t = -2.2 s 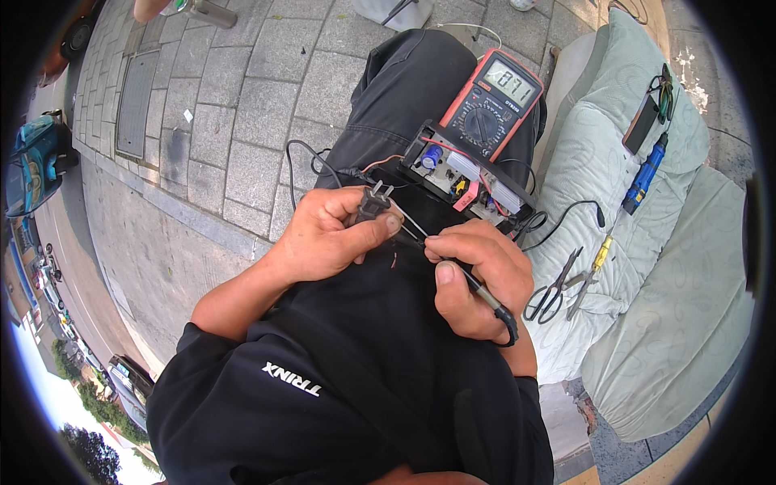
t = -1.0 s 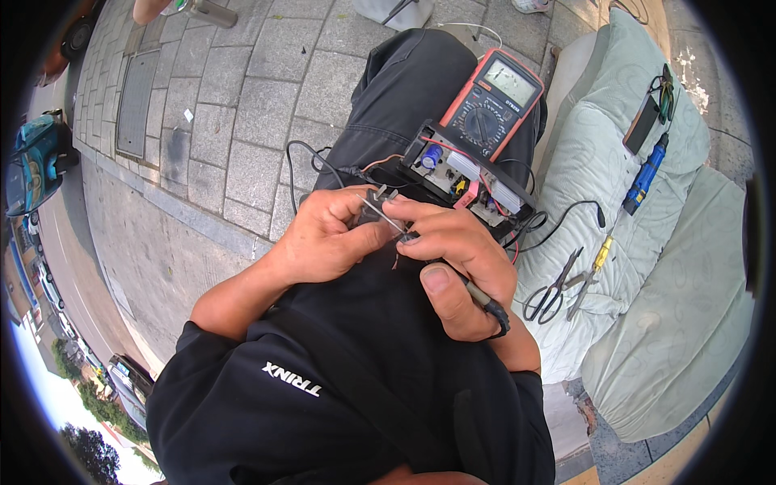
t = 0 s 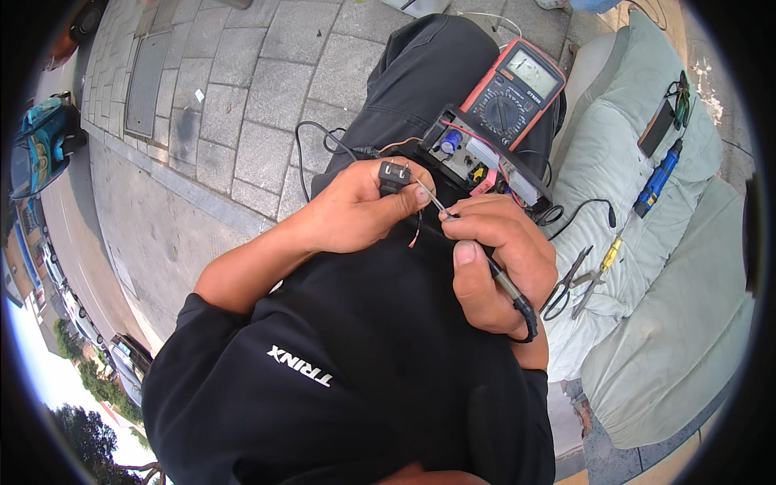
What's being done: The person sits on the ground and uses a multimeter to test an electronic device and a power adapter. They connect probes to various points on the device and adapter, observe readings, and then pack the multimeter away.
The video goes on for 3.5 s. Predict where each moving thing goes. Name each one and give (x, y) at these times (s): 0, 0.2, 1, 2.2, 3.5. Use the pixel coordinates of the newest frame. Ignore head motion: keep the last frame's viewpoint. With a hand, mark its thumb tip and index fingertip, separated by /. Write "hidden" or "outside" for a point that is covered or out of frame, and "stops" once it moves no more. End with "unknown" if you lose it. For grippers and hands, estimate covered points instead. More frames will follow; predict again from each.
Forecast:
black power cord with two-prong plug: (393, 178) (390, 180) (394, 171) (390, 158) (398, 162)
pair of red and black test probes: (495, 269) (483, 278) (477, 283) (493, 233) (456, 272)
left hand: (425, 193)/(426, 204) (424, 192)/(429, 202) (428, 187)/(430, 199) (429, 180)/(438, 185) (445, 175)/(448, 183)
right hand: (468, 247)/(457, 223) (455, 249)/(444, 229) (448, 250)/(445, 230) (462, 204)/(438, 185) (429, 237)/(428, 213)

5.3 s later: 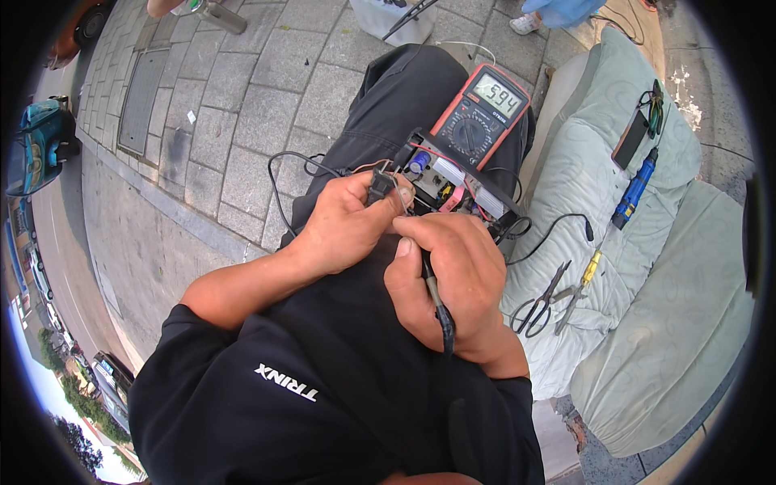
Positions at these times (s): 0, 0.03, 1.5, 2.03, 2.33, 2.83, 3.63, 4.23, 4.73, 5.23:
pair of red and black test probes: (429, 279) (431, 279) (414, 286) (424, 289) (425, 290) (439, 284) (429, 299) (424, 292) (425, 291) (409, 294)
left hand: (405, 194)/(410, 200) (405, 194)/(410, 200) (409, 199)/(411, 206) (409, 196)/(416, 202) (411, 193)/(415, 201) (412, 189)/(417, 195) (419, 197)/(425, 204) (412, 195)/(416, 198) (412, 194)/(417, 200) (416, 199)/(417, 209)
right hand: (416, 245)/(411, 225) (416, 247)/(412, 226) (403, 251)/(399, 229) (415, 253)/(410, 232) (416, 251)/(411, 231) (422, 252)/(424, 227) (414, 264)/(410, 243) (413, 253)/(411, 230) (416, 255)/(413, 234) (395, 254)/(396, 234)

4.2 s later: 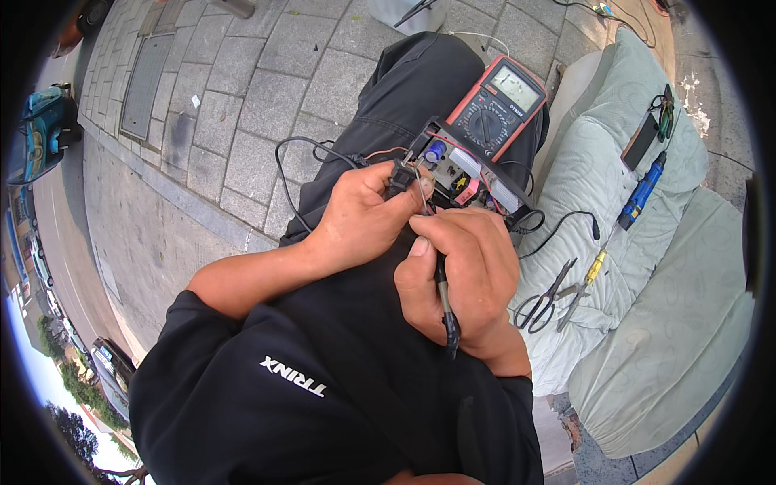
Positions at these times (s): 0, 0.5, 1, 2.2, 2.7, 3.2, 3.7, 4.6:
black power cord with two-prong plug: (401, 178) (401, 178) (390, 181) (402, 178) (402, 180) (398, 184) (180, 76) (304, 62)
pair of red and black test probes: (441, 285) (442, 284) (426, 287) (441, 288) (467, 293) (501, 284) (639, 381) (586, 314)
left hand: (426, 184)/(429, 188) (426, 184)/(430, 189) (430, 188)/(430, 199) (428, 183)/(431, 192) (430, 193)/(434, 195) (432, 216)/(437, 217) (203, 99)/(248, 55) (341, 69)/(360, 63)
right hand: (428, 244)/(429, 221) (432, 246)/(431, 224) (410, 245)/(414, 224) (435, 246)/(434, 226) (452, 255)/(461, 230) (491, 254)/(507, 238) (654, 365)/(659, 365) (520, 216)/(544, 182)

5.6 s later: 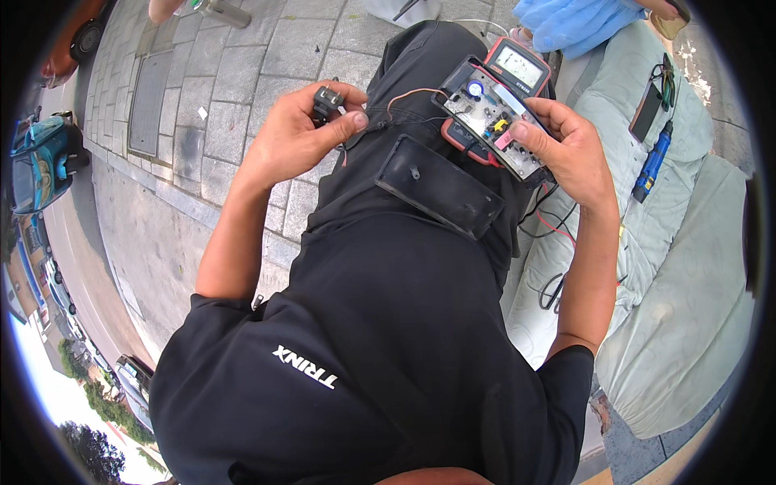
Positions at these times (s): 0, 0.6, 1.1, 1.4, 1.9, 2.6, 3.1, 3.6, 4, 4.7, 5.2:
black power cord with two-prong plug: (326, 104) (371, 161) (514, 163) outside outside (311, 11) (338, 44) (299, 4) (318, 24) (115, 110) (259, 9)
red digital multimeter: (507, 85) (507, 85) (507, 85) (507, 85) (507, 85) (496, 99) (565, 115) (623, 177) stops
opened black charger with circuit board: (495, 124) (479, 162) (566, 203) (617, 246) (608, 260) (615, 256) stops
left hand: (366, 125)/(363, 109) (375, 170)/(367, 153) (536, 181)/(519, 149) outside outside (378, 13)/(373, 13) (391, 43)/(390, 44) outside outside/(356, 1) (71, 136)/(99, 89) outside
right hand: (517, 127)/(514, 110) (505, 169)/(486, 136) (566, 258)/(567, 198) (613, 274)/(619, 246) (611, 272)/(611, 264) (525, 110)/(539, 119) (590, 118)/(586, 117) (646, 172)/(645, 178) (528, 107)/(529, 93) (346, 186)/(334, 165) (521, 24)/(516, 28)

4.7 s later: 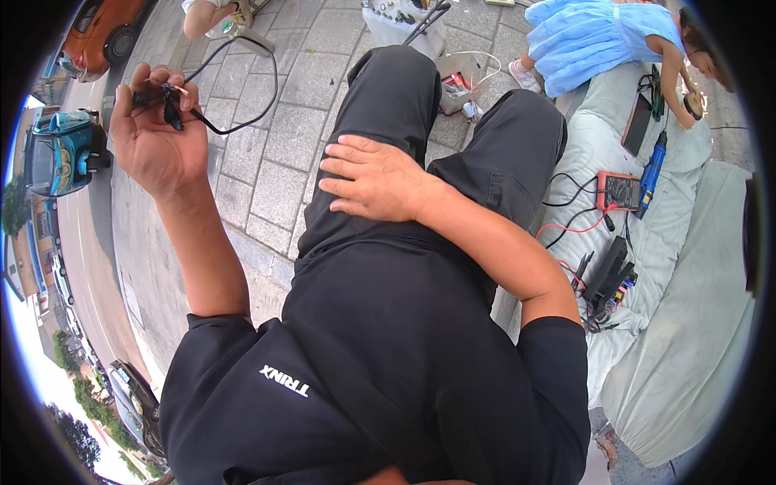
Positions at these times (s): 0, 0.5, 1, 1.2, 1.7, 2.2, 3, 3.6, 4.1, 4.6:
black power cord with two-prong plug: (150, 95) (267, 34) (380, 66) (381, 74) (369, 68) (387, 64) (424, 58) (430, 49) (460, 43) (470, 57)
left hand: (112, 105)/(141, 75) outside (378, 72)/(376, 67) (372, 74)/(375, 68) (361, 75)/(363, 67) (380, 74)/(375, 72) (403, 59)/(411, 55) (407, 44)/(417, 57) (401, 56)/(406, 51) (408, 65)/(412, 59)
right hand: (337, 196)/(327, 175) (499, 47)/(498, 53) (483, 80)/(491, 85) (480, 78)/(488, 84) (475, 78)/(483, 86) (455, 70)/(463, 76) (431, 44)/(419, 57) (435, 35)/(426, 44) (479, 34)/(473, 38) (491, 45)/(485, 48)

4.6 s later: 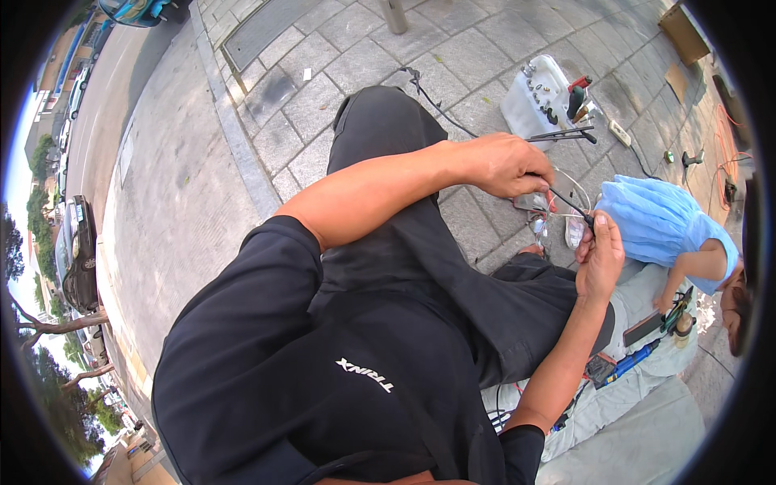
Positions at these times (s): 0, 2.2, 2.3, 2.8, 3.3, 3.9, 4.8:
black power cord with two-prong plug: (584, 217) (289, 12) (290, 9) (400, 27) (462, 80) (415, 73) outside
left hand: (539, 190)/(544, 184) (256, 2)/(270, 2) outside (392, 64)/(395, 63) (442, 115)/(430, 120) (410, 123)/(391, 126) outside
right hand: (604, 216)/(597, 210) (611, 361)/(620, 360) (600, 364)/(608, 361) (559, 279)/(596, 277) (566, 265)/(590, 253) (568, 257)/(574, 254) outside

